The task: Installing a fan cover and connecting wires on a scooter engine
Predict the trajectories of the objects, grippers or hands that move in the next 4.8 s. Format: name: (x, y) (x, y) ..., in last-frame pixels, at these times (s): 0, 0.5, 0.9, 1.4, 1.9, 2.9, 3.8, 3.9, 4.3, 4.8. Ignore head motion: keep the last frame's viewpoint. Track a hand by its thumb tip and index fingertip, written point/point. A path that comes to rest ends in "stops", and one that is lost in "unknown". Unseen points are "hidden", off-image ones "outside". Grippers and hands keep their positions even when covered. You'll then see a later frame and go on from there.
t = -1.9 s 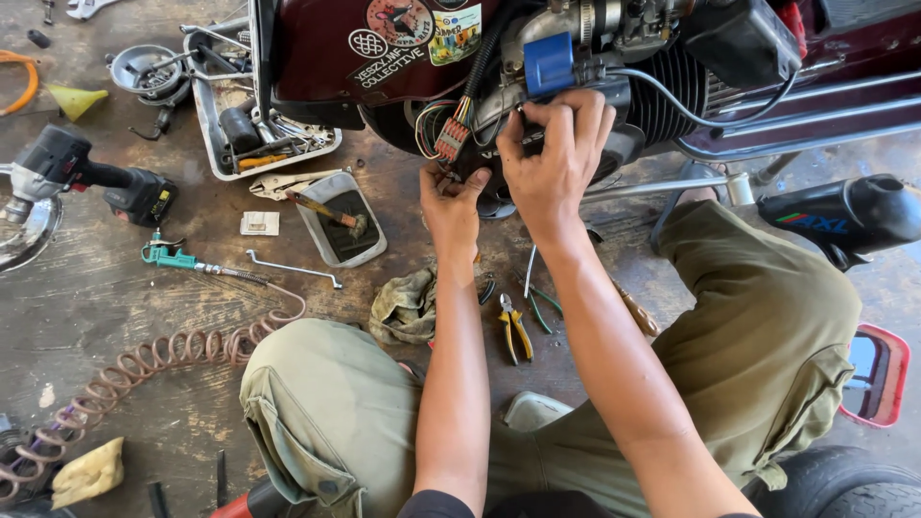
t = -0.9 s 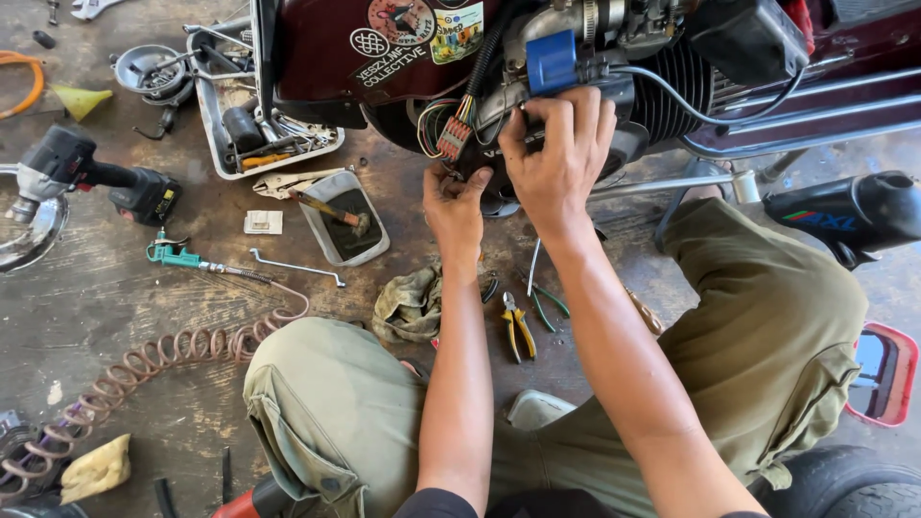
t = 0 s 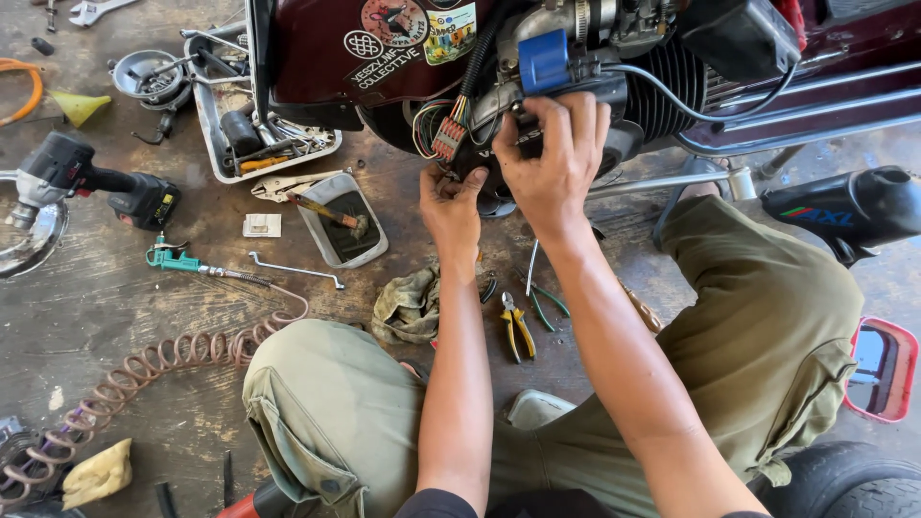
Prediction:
left hand: (482, 172)/(457, 166) (482, 172)/(458, 167) (483, 173)/(457, 165) (489, 167)/(444, 164) (485, 166)/(448, 164) (427, 203)/(423, 177) (422, 174)/(422, 165) (425, 174)/(420, 162) (433, 164)/(425, 158) (433, 165)/(426, 158)
right hand: (515, 115)/(527, 106) (517, 114)/(530, 104) (518, 111)/(527, 111) (593, 163)/(656, 126) (599, 153)/(656, 118) (497, 276)/(486, 262) (470, 226)/(468, 227) (469, 221)/(468, 219) (479, 208)/(479, 199) (462, 189)/(467, 184)

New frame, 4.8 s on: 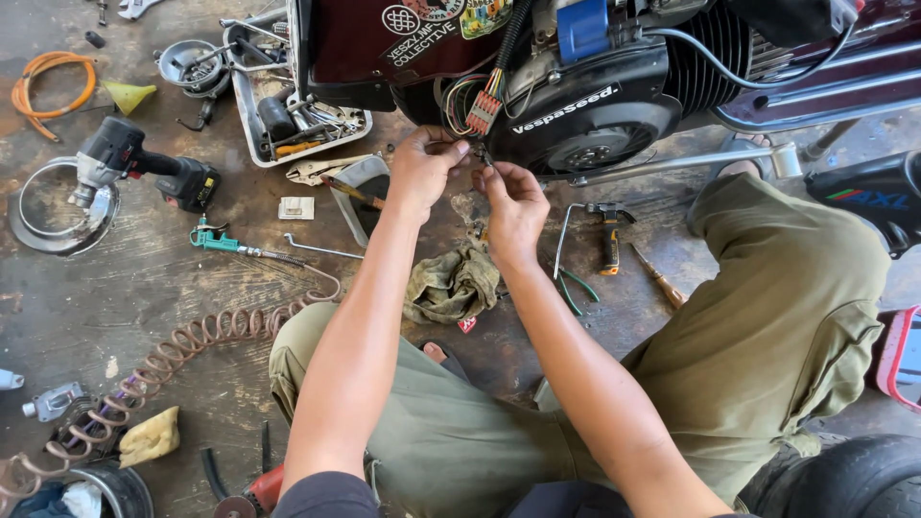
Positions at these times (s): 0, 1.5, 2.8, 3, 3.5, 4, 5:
left hand: (463, 147)/(455, 142) (473, 156)/(465, 145) (475, 158)/(469, 155) (478, 161)/(470, 159) (479, 160)/(471, 163) (492, 156)/(482, 168) (481, 154)/(485, 160)
right hand: (492, 171)/(496, 166) (484, 166)/(479, 166) (523, 228)/(518, 230) (505, 218)/(497, 219) (497, 204)/(490, 208) (505, 170)/(502, 161) (501, 159)/(500, 154)

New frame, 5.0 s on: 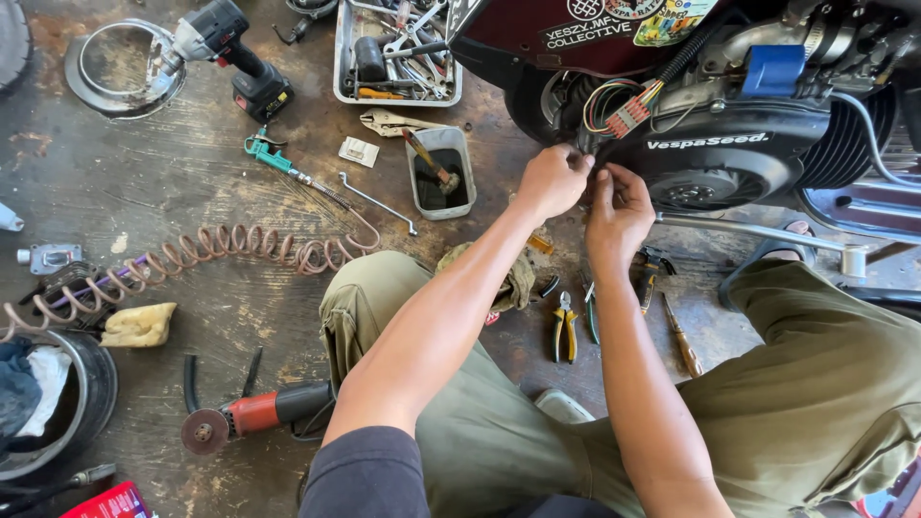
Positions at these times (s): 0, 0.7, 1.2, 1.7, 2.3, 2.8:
thin dark wire with metal terminal: (593, 158) (592, 159) (595, 161) (592, 184) (603, 152) (607, 161)
left hand: (587, 159)/(582, 167) (589, 162)/(585, 164) (598, 159)/(581, 161) (595, 164)/(581, 169) (603, 163)/(602, 170) (607, 168)/(606, 173)
right hand: (608, 171)/(608, 166) (606, 170)/(607, 167) (608, 184)/(603, 165) (633, 221)/(614, 192) (666, 254)/(658, 255) (594, 256)/(588, 256)

